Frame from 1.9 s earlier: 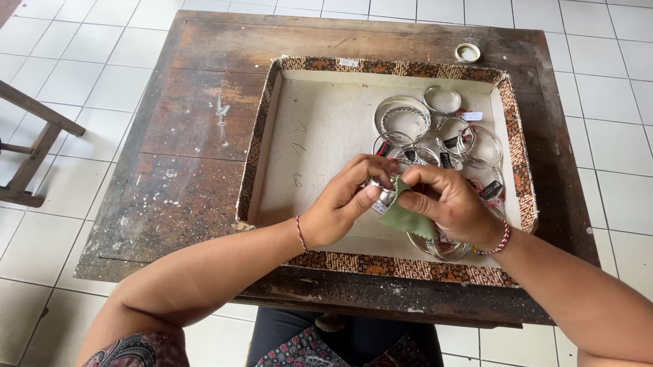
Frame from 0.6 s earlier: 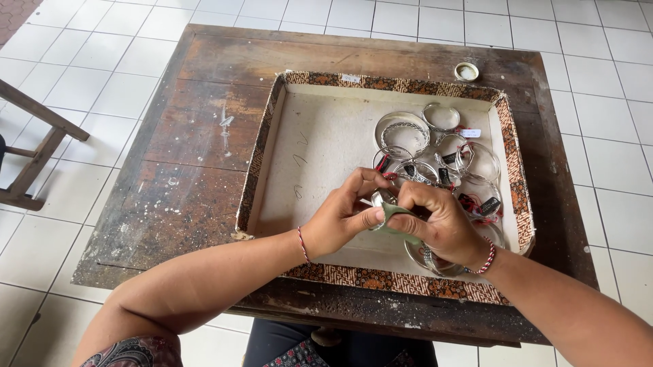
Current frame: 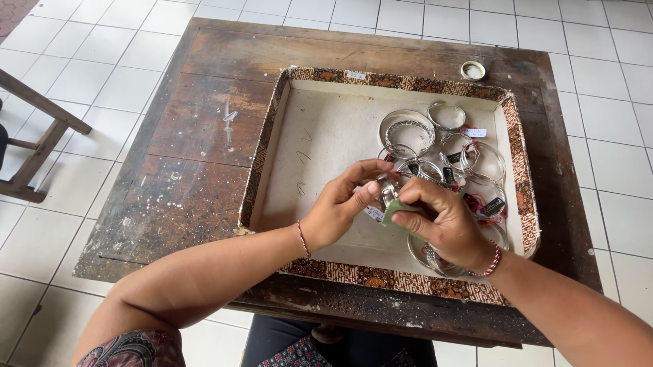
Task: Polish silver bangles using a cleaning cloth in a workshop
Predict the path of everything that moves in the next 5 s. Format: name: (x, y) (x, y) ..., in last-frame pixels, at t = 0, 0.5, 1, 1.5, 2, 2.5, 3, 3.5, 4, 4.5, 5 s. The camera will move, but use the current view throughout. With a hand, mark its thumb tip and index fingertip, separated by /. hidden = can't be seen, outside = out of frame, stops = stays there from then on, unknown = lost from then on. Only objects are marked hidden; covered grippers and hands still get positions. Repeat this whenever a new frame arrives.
green polishing cloth: (398, 212) (403, 209) (404, 208) (405, 213) (399, 227) (413, 202) (407, 206) (406, 217) (400, 222) (396, 217) (400, 224)
left hand: (382, 184)/(394, 168) (382, 191)/(392, 161) (375, 185)/(393, 158) (393, 212)/(396, 164) (392, 221)/(397, 167) (397, 224)/(399, 169) (389, 220)/(410, 179) (383, 195)/(400, 180) (382, 192)/(399, 187) (384, 193)/(404, 175) (382, 194)/(403, 172)
right hand: (394, 213)/(397, 215) (399, 205)/(405, 212) (403, 203)/(411, 216) (401, 209)/(411, 215) (404, 207)/(405, 221) (419, 193)/(414, 193) (411, 200)/(401, 194) (404, 209)/(397, 214) (398, 212)/(400, 221) (396, 214)/(397, 222) (396, 218)/(402, 219)

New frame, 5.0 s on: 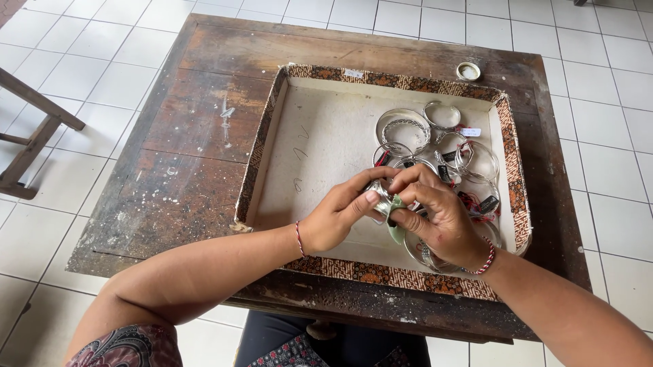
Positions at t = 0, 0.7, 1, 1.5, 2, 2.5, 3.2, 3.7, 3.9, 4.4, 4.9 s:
left hand: (379, 189)/(399, 168) (387, 204)/(394, 164) (368, 178)/(397, 165) (369, 178)/(392, 162) (380, 185)/(392, 165) (383, 192)/(392, 175) (388, 198)/(387, 196) (380, 189)/(383, 193) stops
right hand: (392, 213)/(398, 215) (390, 209)/(394, 211) (390, 216)/(394, 220) (392, 210)/(394, 214) (389, 205)/(396, 211) (391, 209)/(402, 217) (394, 208)/(403, 221) (394, 207)/(403, 211) (398, 205)/(398, 203) (391, 202)/(390, 191) (396, 203)/(395, 194)

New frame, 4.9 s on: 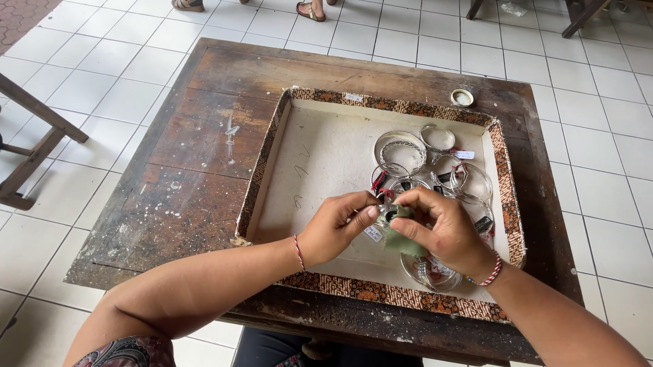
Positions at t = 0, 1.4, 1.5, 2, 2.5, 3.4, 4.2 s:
silver bangle with black stone: (387, 213) (386, 223) (385, 226) (383, 229) (381, 229) (390, 224) (378, 208)
left hand: (375, 206)/(379, 214) (375, 210)/(378, 226) (380, 217)/(384, 228) (379, 217)/(382, 228) (376, 216)/(379, 233) (388, 230)/(387, 236) (361, 191)/(372, 205)
right hand: (394, 220)/(392, 212) (393, 229)/(390, 213) (390, 230)/(394, 222) (391, 227)/(396, 221) (394, 221)/(399, 227) (398, 209)/(411, 234) (408, 223)/(397, 191)

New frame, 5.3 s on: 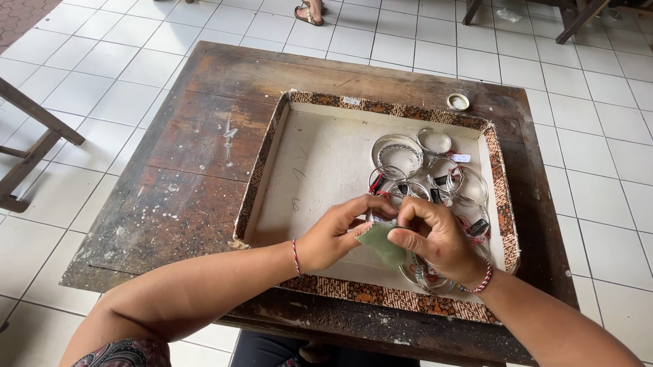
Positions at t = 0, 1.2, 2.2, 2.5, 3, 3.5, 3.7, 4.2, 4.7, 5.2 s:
left hand: (380, 220)/(393, 206) (373, 213)/(382, 205) (383, 227)/(378, 215) (375, 223)/(372, 222) (375, 213)/(379, 220) (376, 217)/(376, 221) (379, 224)/(378, 230) (372, 216)/(379, 230) (368, 213)/(377, 231) (373, 219)/(378, 235)

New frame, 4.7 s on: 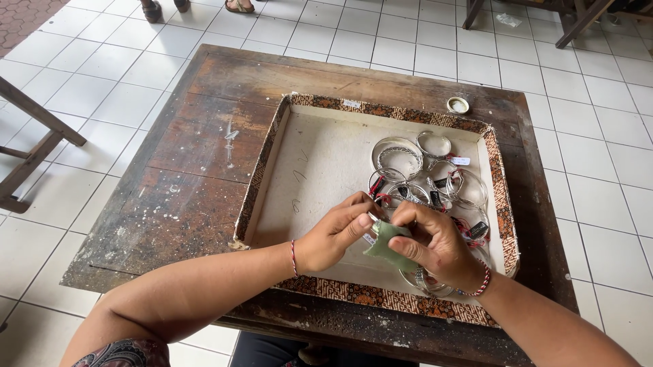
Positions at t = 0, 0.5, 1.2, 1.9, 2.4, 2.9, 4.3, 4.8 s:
left hand: (369, 215)/(377, 233) (374, 221)/(378, 237) (376, 224)/(379, 233) (373, 220)/(376, 236) (376, 219)/(390, 232) (378, 227)/(382, 232) stops
right hand: (390, 238)/(394, 239) (387, 244)/(399, 245) (386, 239)/(396, 244) (386, 239)/(397, 248) (388, 244)/(403, 252) (385, 245)/(404, 256) (391, 232)/(404, 252) (389, 234)/(404, 249)

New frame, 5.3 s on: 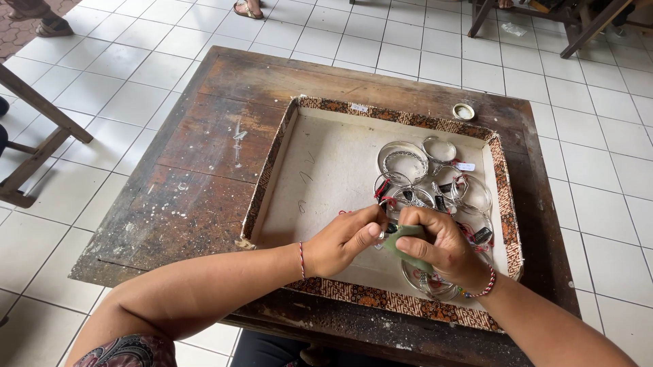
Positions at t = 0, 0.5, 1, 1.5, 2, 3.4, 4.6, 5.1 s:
left hand: (378, 223)/(382, 232) (378, 220)/(381, 229) (380, 221)/(381, 234) (378, 221)/(379, 239) (380, 226)/(378, 240) (386, 246)/(384, 244) (371, 215)/(382, 232) (371, 222)/(374, 236)
right hand: (396, 237)/(409, 246) (398, 235)/(409, 247) (399, 237)/(409, 247) (399, 237)/(410, 248) (395, 238)/(409, 254) (395, 243)/(413, 263) (398, 243)/(405, 256) (395, 245)/(406, 247)

